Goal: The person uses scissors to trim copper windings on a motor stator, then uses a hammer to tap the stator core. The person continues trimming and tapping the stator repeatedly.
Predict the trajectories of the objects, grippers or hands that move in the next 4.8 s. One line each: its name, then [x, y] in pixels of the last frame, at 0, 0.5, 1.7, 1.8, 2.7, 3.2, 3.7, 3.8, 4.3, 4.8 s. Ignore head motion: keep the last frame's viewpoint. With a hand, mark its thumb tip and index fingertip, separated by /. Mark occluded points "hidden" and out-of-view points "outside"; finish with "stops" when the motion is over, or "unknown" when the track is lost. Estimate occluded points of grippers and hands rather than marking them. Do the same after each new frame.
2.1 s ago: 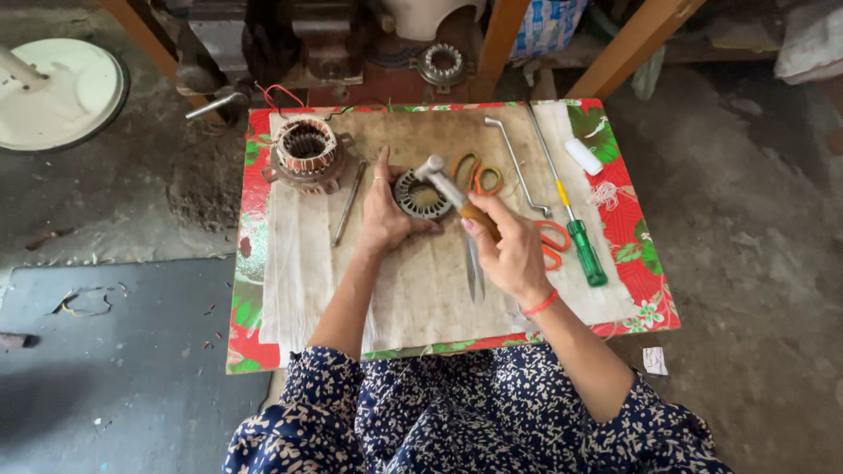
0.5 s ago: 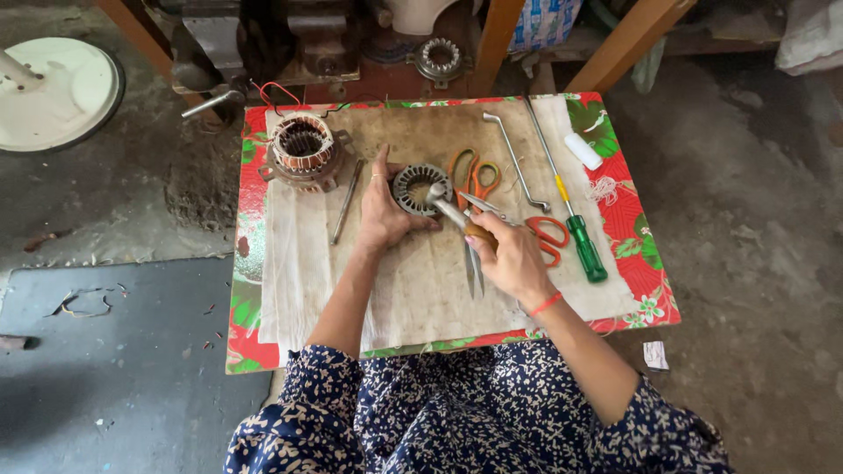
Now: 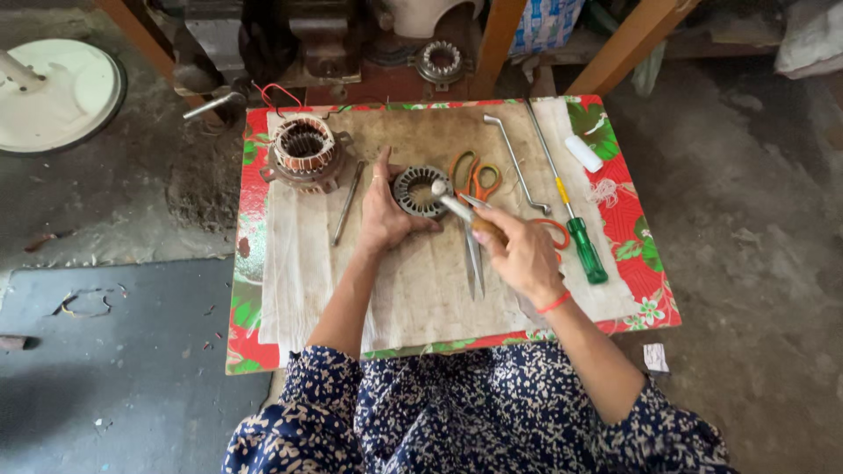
hammer with wooden handle: [473, 219] [482, 209] [478, 194] [475, 191] [451, 199] [450, 207] [450, 226] [454, 220] [473, 202] [506, 192]
left hand: [439, 227]/[385, 146] [437, 228]/[383, 149] [440, 227]/[384, 145] [439, 228]/[384, 147] [439, 229]/[385, 149] [437, 227]/[385, 150] [438, 223]/[385, 150] [439, 227]/[384, 149] [440, 228]/[390, 148] [458, 229]/[410, 142]
right hand: [478, 235]/[479, 212] [486, 217]/[490, 198] [475, 207]/[481, 189] [477, 199]/[481, 182] [450, 204]/[453, 189] [451, 218]/[454, 199] [451, 231]/[452, 214] [457, 230]/[458, 212] [479, 218]/[487, 197] [504, 199]/[511, 195]

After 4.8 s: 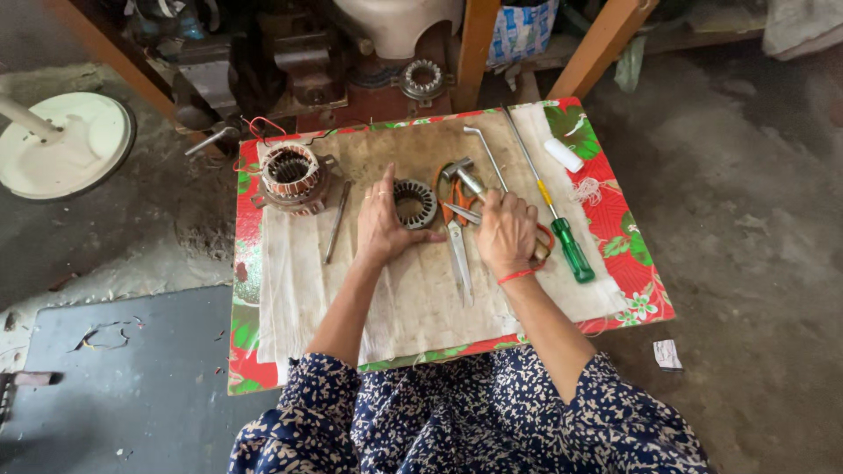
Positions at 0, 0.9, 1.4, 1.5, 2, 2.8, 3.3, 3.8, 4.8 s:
hammer with wooden handle: [489, 199] [494, 201] [494, 204] [493, 203] [482, 199] [463, 224] [460, 233] [454, 231] [433, 247]
bare grey slotted stator core: [410, 205] [422, 206] [401, 220] [397, 218] [411, 216] stops
left hand: [443, 239]/[388, 160] [417, 166]/[398, 198] [416, 212]/[371, 214] [424, 244]/[364, 181] [437, 244]/[355, 168] [432, 250]/[374, 172] stops
right hand: [487, 206]/[493, 201] [486, 211]/[492, 197] [487, 207]/[494, 199] [484, 215]/[493, 200] [482, 209]/[488, 185] [471, 233]/[463, 211] [465, 236]/[457, 220] [462, 239]/[457, 224] [435, 247]/[428, 232]

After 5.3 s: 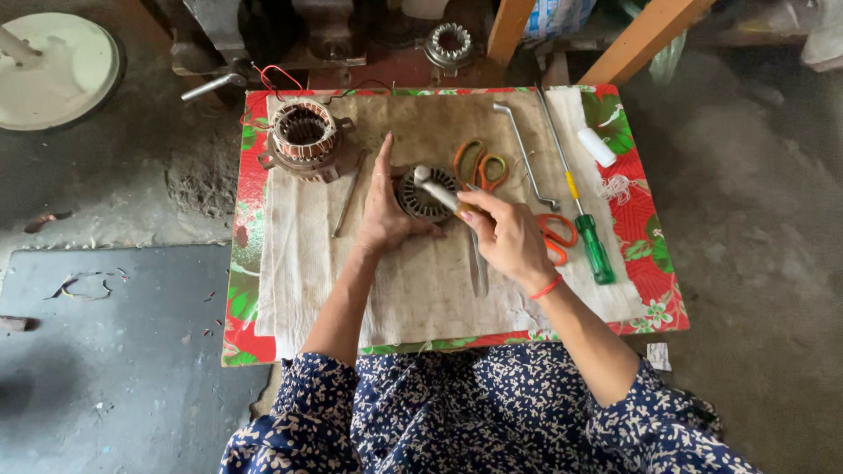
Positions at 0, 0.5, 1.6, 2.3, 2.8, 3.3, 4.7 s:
hammer with wooden handle: [461, 207] [461, 191] [465, 177] [480, 181] [481, 192] [491, 207] [496, 214]
right hand: [468, 216]/[464, 200] [472, 199]/[466, 179] [474, 187]/[472, 170] [485, 186]/[485, 172] [486, 193]/[485, 180] [498, 206]/[495, 191] [499, 224]/[499, 213]

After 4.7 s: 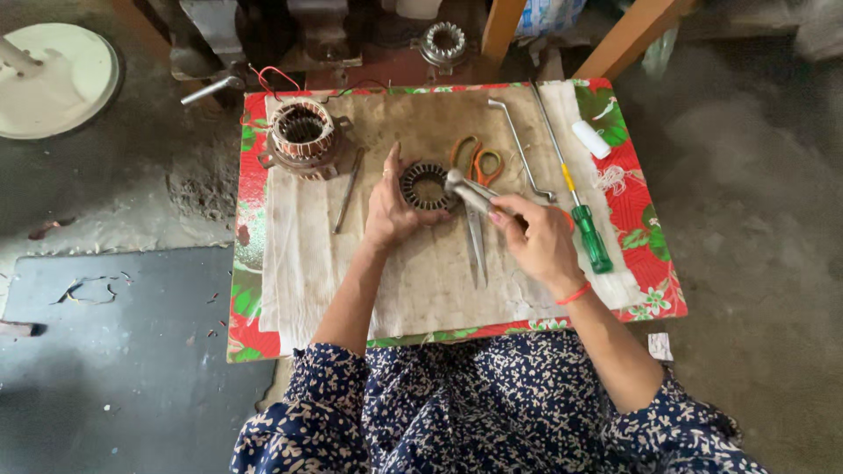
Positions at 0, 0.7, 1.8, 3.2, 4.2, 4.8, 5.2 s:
hammer with wooden handle: [493, 211] [504, 201] [514, 183] [501, 206] [515, 173] [520, 184] [520, 184]
left hand: [446, 218]/[392, 142] [447, 218]/[400, 139] [473, 207]/[395, 141] [454, 219]/[408, 148] [453, 220]/[409, 137] [440, 215]/[400, 127] [459, 188]/[378, 150]
right hand: [496, 220]/[496, 209] [509, 206]/[513, 194] [503, 184]/[517, 181] [496, 220]/[499, 213] [506, 180]/[517, 159] [506, 183]/[517, 170] [506, 184]/[517, 171]

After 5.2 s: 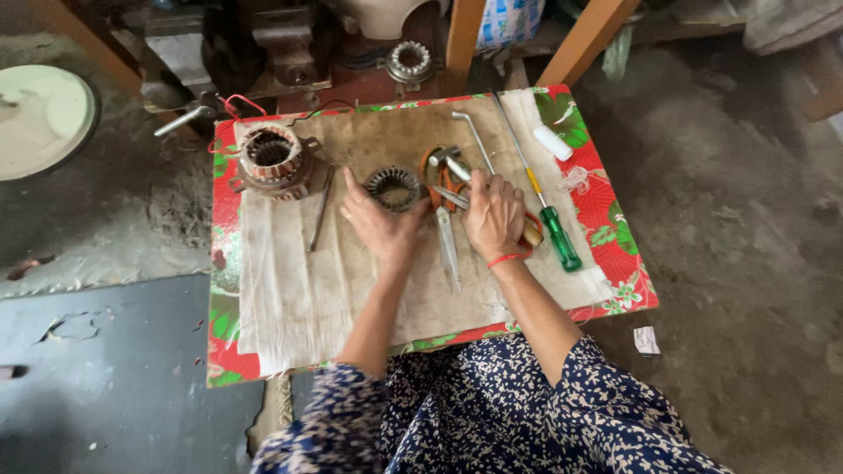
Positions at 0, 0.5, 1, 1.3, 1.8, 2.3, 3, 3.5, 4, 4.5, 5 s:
hammer with wooden handle: [482, 191] [479, 189] [450, 222] [453, 206] [448, 213] [436, 218] [437, 216] [433, 222] [428, 236] [431, 227] [457, 194]
left hand: [424, 198]/[342, 167] [423, 236]/[370, 152] [424, 232]/[380, 165] [423, 232]/[382, 164] [422, 234]/[382, 166] [422, 235]/[381, 167] [422, 236]/[379, 166] [420, 236]/[379, 168] [413, 238]/[366, 149] stops
right hand: [469, 192]/[479, 179] [472, 194]/[477, 169] [450, 227]/[450, 212] [459, 217]/[457, 200] [451, 219]/[452, 207] [438, 224]/[439, 211] [440, 222]/[440, 214] [442, 231]/[439, 219] [431, 238]/[430, 228] [435, 234]/[435, 222] [461, 198]/[462, 184]

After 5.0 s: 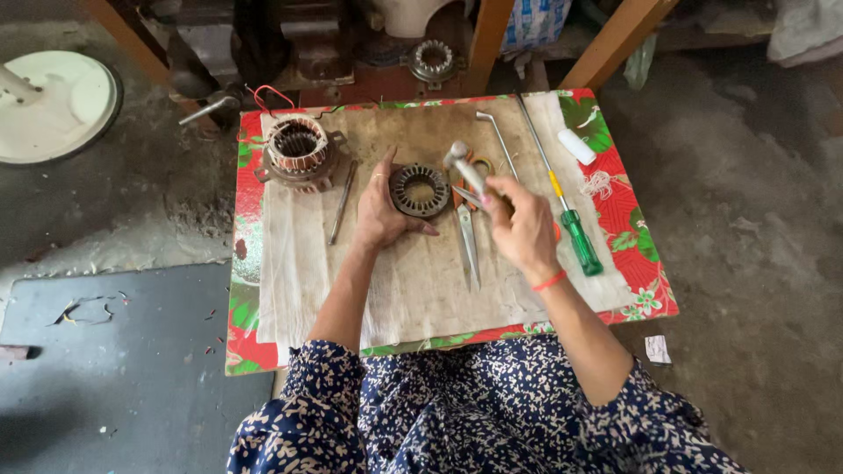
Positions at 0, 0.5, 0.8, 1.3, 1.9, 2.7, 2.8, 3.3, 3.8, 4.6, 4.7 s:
hammer with wooden handle: [485, 191] [476, 184] [476, 179] [520, 171] [529, 180] stops
bare grey slotted stator core: [419, 191] [421, 191] [420, 189] [426, 186] [434, 194] [424, 175] [424, 173] [432, 167] [432, 166] [423, 179] [418, 183]
left hand: [436, 233]/[390, 147] [437, 233]/[391, 146] [437, 231]/[389, 145] [412, 176]/[395, 150] [427, 161]/[432, 160] [443, 147]/[433, 145] [450, 146]/[440, 147] [451, 137]/[434, 142] [451, 130]/[426, 135] [436, 143]/[417, 142] [436, 143]/[417, 156]
right hand: [488, 195]/[490, 182] [478, 187]/[479, 178] [476, 185]/[479, 179] [502, 194]/[506, 186] [492, 210]/[495, 203] [486, 205]/[495, 202] [485, 206]/[494, 203] [485, 208]/[491, 202] [482, 210]/[487, 202] [473, 208]/[489, 204] [474, 209]/[488, 204]

